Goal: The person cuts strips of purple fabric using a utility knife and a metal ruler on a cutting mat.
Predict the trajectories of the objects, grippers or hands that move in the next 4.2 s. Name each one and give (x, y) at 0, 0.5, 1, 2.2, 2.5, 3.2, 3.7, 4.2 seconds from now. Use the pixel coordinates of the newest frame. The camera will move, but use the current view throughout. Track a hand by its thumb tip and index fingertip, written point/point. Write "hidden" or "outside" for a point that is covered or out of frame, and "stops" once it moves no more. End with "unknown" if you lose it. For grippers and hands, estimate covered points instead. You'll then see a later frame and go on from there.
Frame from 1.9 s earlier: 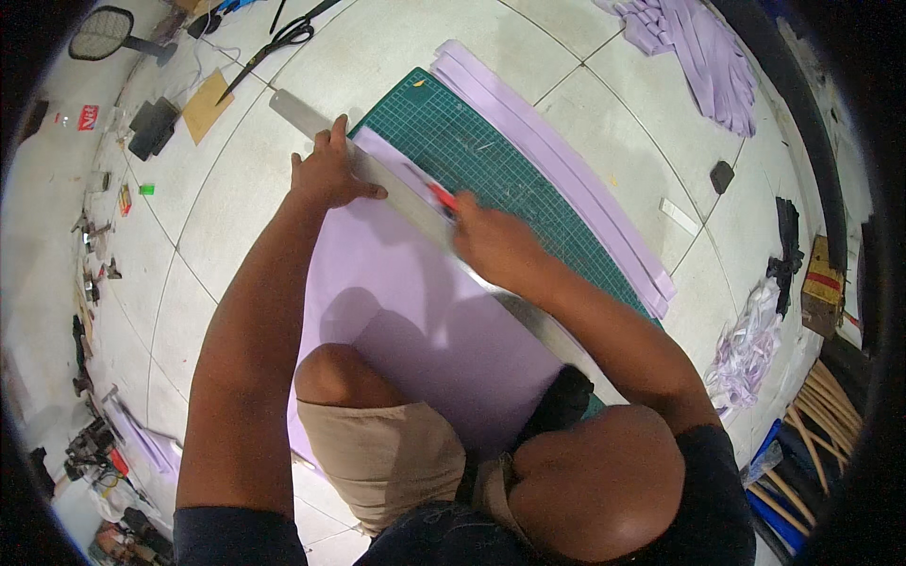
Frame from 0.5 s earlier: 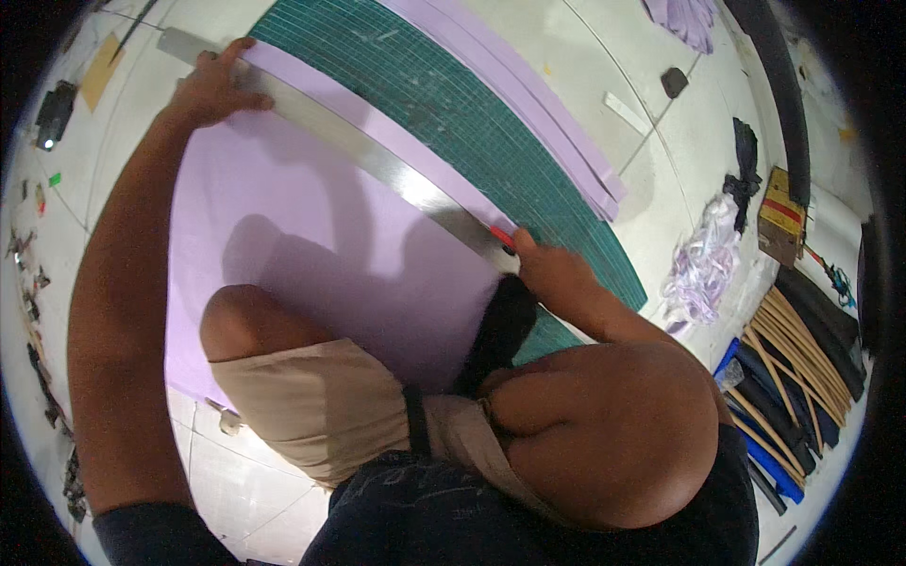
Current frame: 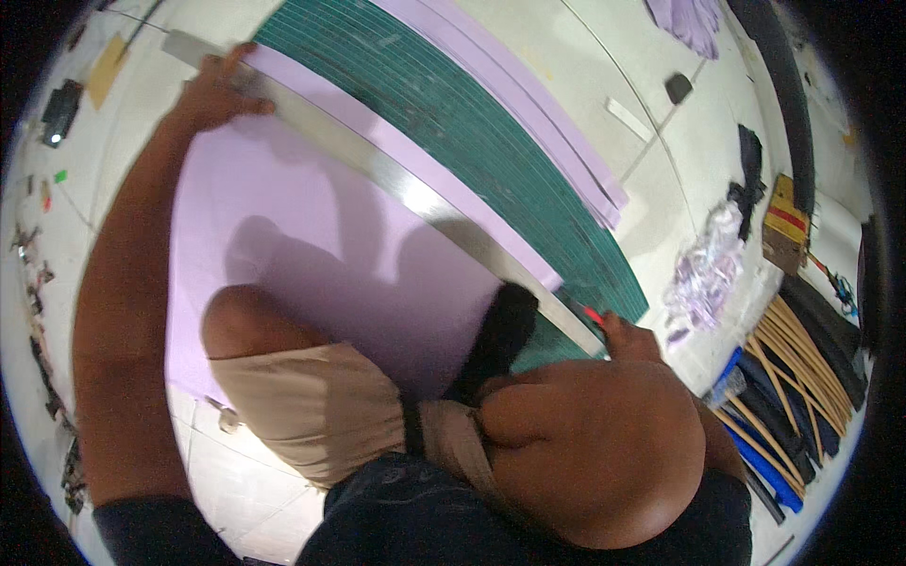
red utility knife: (593, 317) (299, 103) (277, 79) (584, 320) (577, 251) (271, 74) (309, 95) (514, 254)
left hand: (259, 111)/(247, 46) (274, 117)/(228, 48) (278, 118)/(232, 47) (265, 106)/(258, 43) (266, 115)/(237, 50) (276, 117)/(236, 45) (277, 115)/(236, 42) (269, 109)/(234, 41)
right hand: (606, 340)/(609, 323) (322, 124)/(333, 112) (294, 102)/(304, 89) (598, 344)/(598, 329) (586, 280)/(592, 260) (290, 98)/(300, 85) (335, 116)/(339, 104) (543, 282)/(539, 265)

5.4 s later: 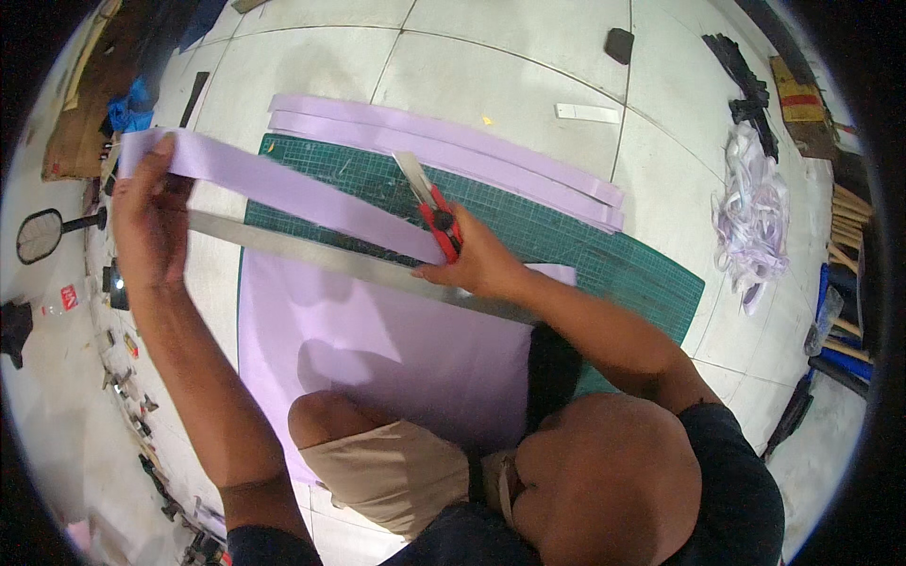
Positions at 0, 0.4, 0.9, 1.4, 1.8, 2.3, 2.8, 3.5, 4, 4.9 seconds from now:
red utility knife: (437, 215) (604, 241) (629, 261) (607, 312) (615, 315) (604, 317) (606, 332) (623, 347) (618, 338) (605, 334)
long metal ruler: (389, 275) (389, 275) (389, 275) (406, 282) (408, 287) (407, 311) (391, 307) (345, 305) (365, 302) (435, 310)
purple fabric strip: (333, 207) (429, 193) (445, 188) stops
left hand: (157, 144)/(167, 138) (250, 144)/(246, 144) (275, 154)/(245, 157) (300, 256)/(269, 237) (287, 250)/(257, 234) (292, 269)/(255, 262) (299, 276)/(262, 269) (315, 291)/(272, 278) (301, 281)/(263, 270) (307, 280)/(254, 253)
right hand: (417, 276)/(437, 220) (586, 275)/(606, 244) (607, 286)/(636, 258) (597, 344)/(616, 321) (591, 341)/(611, 312) (580, 341)/(601, 320) (584, 359)/(612, 332) (602, 363)/(623, 336) (591, 358)/(615, 336) (579, 352)/(608, 335)

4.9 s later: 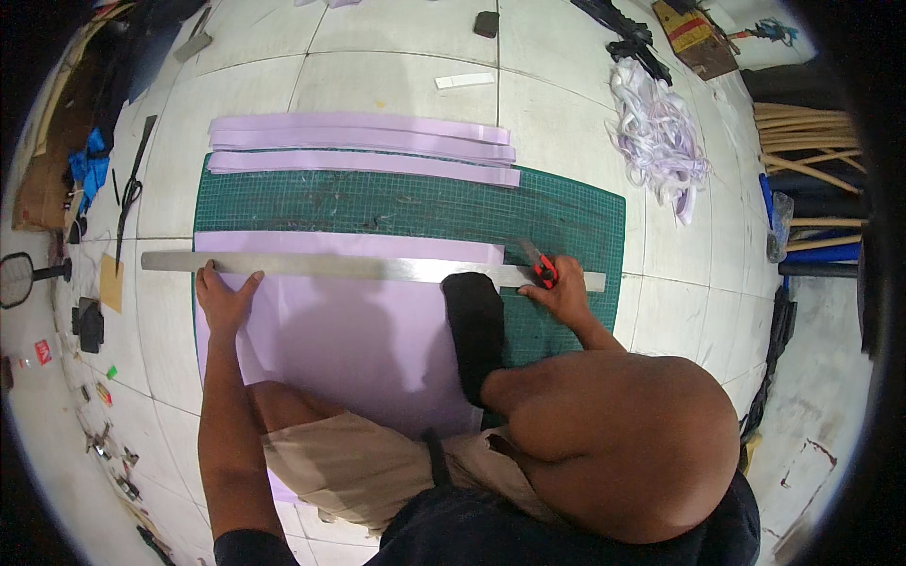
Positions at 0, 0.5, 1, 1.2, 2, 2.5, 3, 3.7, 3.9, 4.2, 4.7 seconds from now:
red utility knife: (544, 269) (547, 266) (549, 268) (549, 268) (570, 126) (494, 18) (507, 32) (513, 73) (523, 73) (521, 73) (538, 64)
dark sharpening stone: (486, 24) (486, 24) (486, 24) (486, 24) (486, 24) (484, 24) (487, 38) (497, 41) stops
left hand: (256, 278)/(208, 262) (263, 273)/(214, 258) (264, 272)/(213, 256) (261, 274)/(212, 259) (256, 283)/(209, 266) (248, 302)/(202, 278) (249, 300)/(202, 277) (254, 295)/(207, 271) (255, 295)/(208, 272) (252, 296)/(205, 272) (262, 296)/(214, 273)
right hand: (523, 293)/(547, 270) (528, 289)/(550, 267) (529, 290)/(553, 270) (528, 291)/(552, 273) (558, 132)/(565, 135) (485, 41)/(498, 20) (478, 48)/(518, 41) (514, 65)/(510, 88) (526, 63)/(521, 84) (522, 66)/(516, 87) (533, 69)/(537, 60)

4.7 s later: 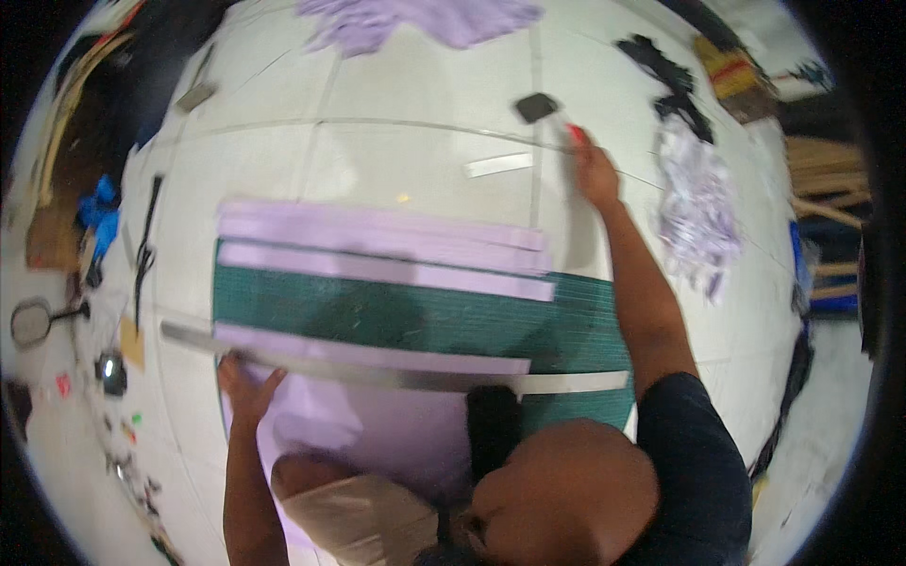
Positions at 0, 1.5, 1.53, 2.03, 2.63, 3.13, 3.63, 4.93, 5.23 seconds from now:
red utility knife: (578, 137) (583, 279) (583, 284) (561, 294) (551, 296) (548, 297) (545, 298) (550, 300) (445, 254)
long metal ruler: (392, 378) (392, 378) (392, 378) (392, 378) (392, 378) (392, 378) (394, 371) (365, 353) (365, 353)
small white measuring strip: (498, 164) (535, 322) (537, 326) (537, 338) (533, 340) (532, 341) (531, 341) (530, 344) (415, 322)
left hand: (281, 376)/(232, 350) (272, 363)/(223, 342) (273, 361)/(224, 341) (276, 359)/(225, 336) (277, 360)/(226, 339) (276, 360)/(226, 338) (466, 393)/(474, 367) (352, 370)/(323, 339) (269, 361)/(225, 352)
right hand: (572, 145)/(576, 130) (562, 314)/(566, 284) (562, 315)/(566, 289) (547, 315)/(547, 302) (538, 312)/(539, 305) (536, 315)/(538, 305) (536, 315)/(537, 303) (539, 316)/(543, 302) (428, 288)/(435, 267)

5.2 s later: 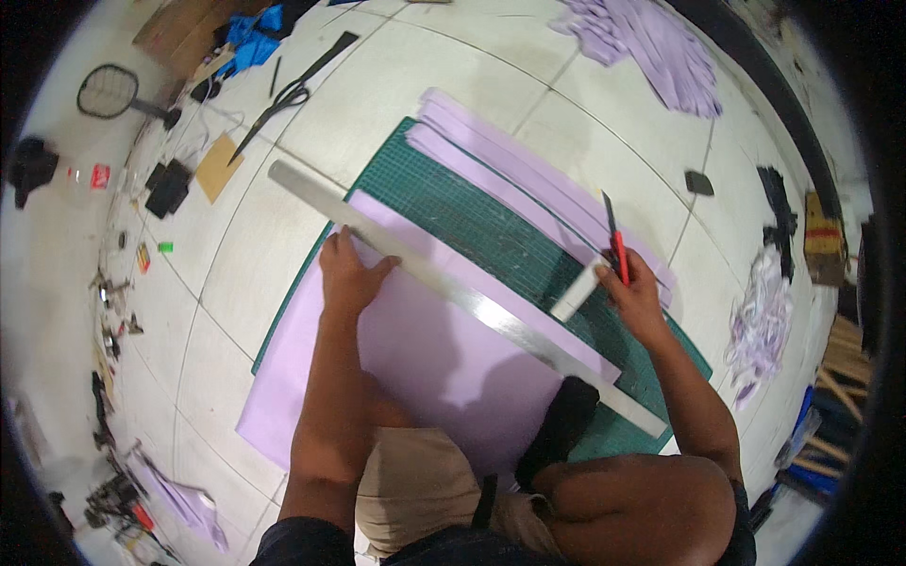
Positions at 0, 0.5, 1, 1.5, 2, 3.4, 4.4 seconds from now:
red utility knife: (619, 250) (424, 138) (419, 144) (419, 145) (621, 131) (374, 218) (627, 398)
long metal ruler: (453, 289) (453, 289) (429, 263) (425, 262) (474, 299) stops
small white measuring strip: (579, 290) (400, 183) (401, 191) (400, 191) (570, 129) (603, 145) (603, 145)
left hand: (387, 261)/(342, 228) (410, 271)/(358, 230) (414, 273)/(359, 228) (412, 272)/(358, 228) (380, 249)/(351, 216) (376, 252)/(364, 196) (357, 237)/(355, 188)
right hand: (596, 269)/(600, 257) (410, 159)/(422, 157) (405, 166)/(418, 159) (405, 165)/(417, 158) (597, 126)/(600, 133) (393, 237)/(396, 229) (638, 416)/(638, 405)

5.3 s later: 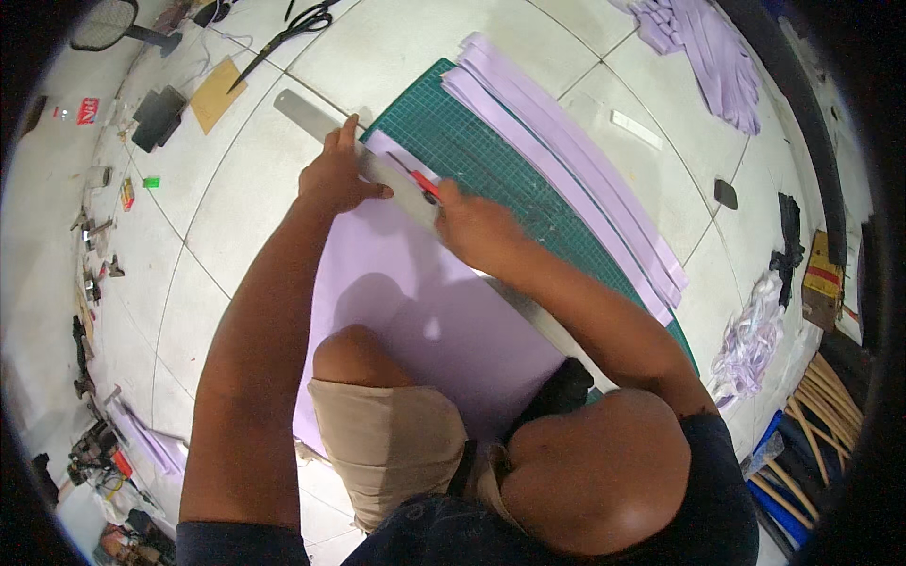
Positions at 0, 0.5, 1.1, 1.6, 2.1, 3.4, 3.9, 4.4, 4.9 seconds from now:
red utility knife: (425, 184) (391, 170) (480, 239) (627, 397) (577, 296) (466, 227) (621, 390) (641, 318) (586, 318)
purple fabric strip: (406, 158) (406, 158) (406, 158) (406, 158) (406, 158) (406, 158) (406, 158) (501, 259) (509, 251)
left hand: (384, 197)/(349, 117) (384, 198)/(370, 127) (376, 190)/(373, 131) (355, 180)/(360, 122) (374, 190)/(356, 126) (376, 192)/(372, 130) (365, 186)/(366, 123) (377, 150)/(351, 137) (387, 130)/(373, 130)
right hand: (445, 220)/(454, 206) (411, 196)/(416, 183) (504, 264)/(502, 250) (635, 416)/(635, 403) (593, 330)/(598, 314) (490, 250)/(489, 239) (633, 410)/(632, 396) (625, 344)/(640, 336) (574, 336)/(594, 331)

